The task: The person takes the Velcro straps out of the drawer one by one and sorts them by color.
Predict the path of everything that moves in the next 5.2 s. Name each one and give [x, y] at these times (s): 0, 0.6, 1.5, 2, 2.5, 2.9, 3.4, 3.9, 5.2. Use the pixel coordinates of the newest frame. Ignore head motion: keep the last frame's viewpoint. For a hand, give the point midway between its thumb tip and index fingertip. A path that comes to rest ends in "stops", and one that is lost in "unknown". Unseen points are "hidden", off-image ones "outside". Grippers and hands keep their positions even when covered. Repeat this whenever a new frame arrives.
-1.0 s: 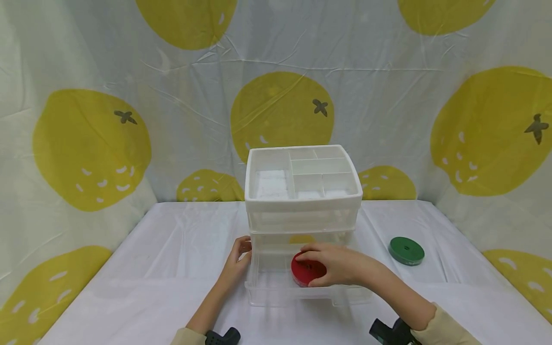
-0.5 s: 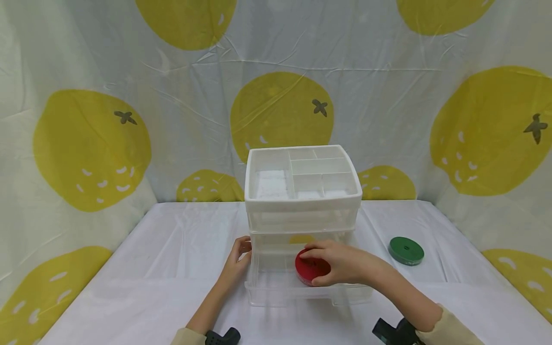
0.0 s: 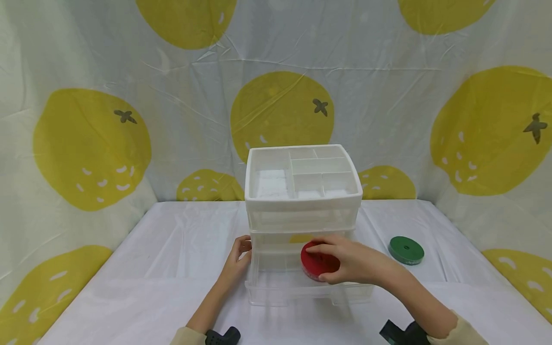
red Velcro strap roll: [320, 261] [334, 255] [365, 252] [382, 252] [402, 255] [416, 259] [421, 263] [424, 272] [423, 277]
right hand: [321, 270] [335, 264] [368, 260] [386, 261] [407, 261] [414, 265] [423, 267] [425, 273] [422, 277]

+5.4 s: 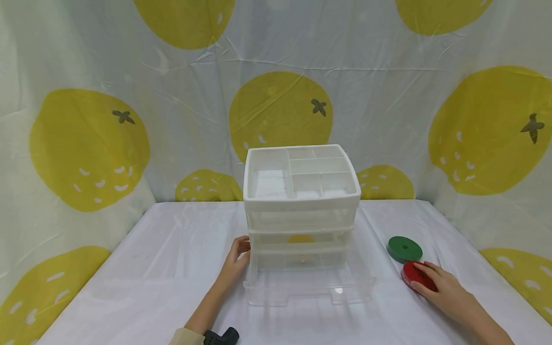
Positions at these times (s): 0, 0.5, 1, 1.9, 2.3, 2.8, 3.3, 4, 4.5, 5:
clear plastic drawer: [308, 275] [308, 275] [308, 275] [308, 275] [308, 275] [308, 275] [307, 274] [305, 261] [304, 253] [303, 246]
right hand: [420, 276] [414, 277] [398, 265] [376, 279] [365, 297] [361, 305] [358, 303] [349, 281] [344, 269] [343, 259]

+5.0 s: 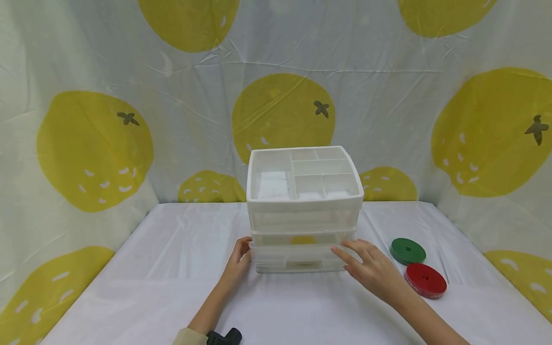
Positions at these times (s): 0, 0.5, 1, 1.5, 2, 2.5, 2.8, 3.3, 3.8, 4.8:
right hand: [345, 260] [343, 253] [340, 249] [339, 252] [331, 257] [314, 262] [310, 264] [308, 264] [306, 257] [308, 258]

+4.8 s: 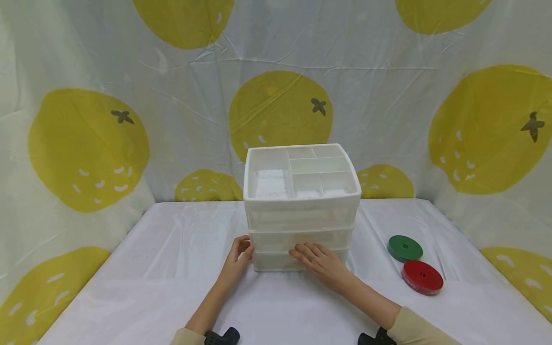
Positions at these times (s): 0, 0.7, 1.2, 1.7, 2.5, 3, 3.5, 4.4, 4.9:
clear plastic drawer: [301, 262] [302, 266] [302, 268] [303, 271] [305, 280] [306, 285] [306, 288] stops
right hand: [306, 256] [309, 261] [311, 266] [312, 272] [316, 294] [316, 307] [314, 316] [311, 318] [307, 298]

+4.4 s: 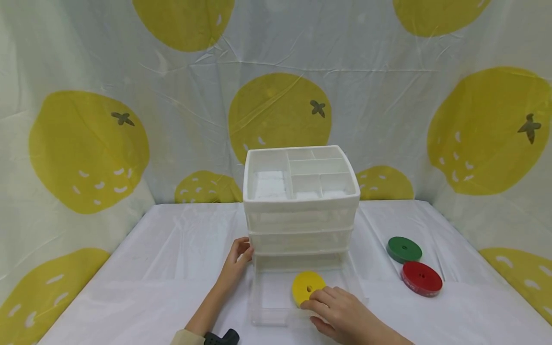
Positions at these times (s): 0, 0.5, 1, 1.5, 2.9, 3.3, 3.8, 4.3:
yellow Velcro strap roll: [309, 288] [309, 288] [309, 288] [307, 291] [322, 285] [330, 281] [339, 280] [355, 281]
right hand: [310, 319] [306, 298] [305, 285] [306, 298] [319, 293] [326, 290] [336, 289] [350, 288]

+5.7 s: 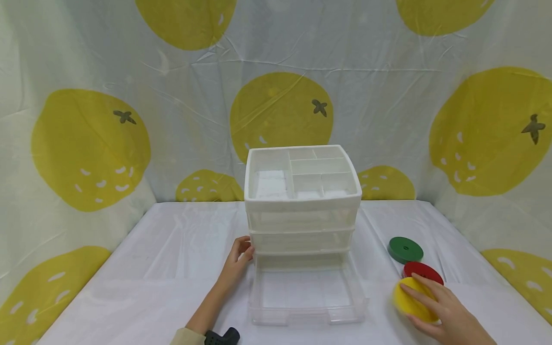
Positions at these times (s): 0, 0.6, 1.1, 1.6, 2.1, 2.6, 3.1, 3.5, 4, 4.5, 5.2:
yellow Velcro strap roll: [417, 301] [441, 309] [447, 314] stops
right hand: [409, 307] [435, 311] [440, 315] [439, 318] [438, 318] [423, 300] [402, 292] [380, 298] [358, 314] [352, 322] [350, 326]

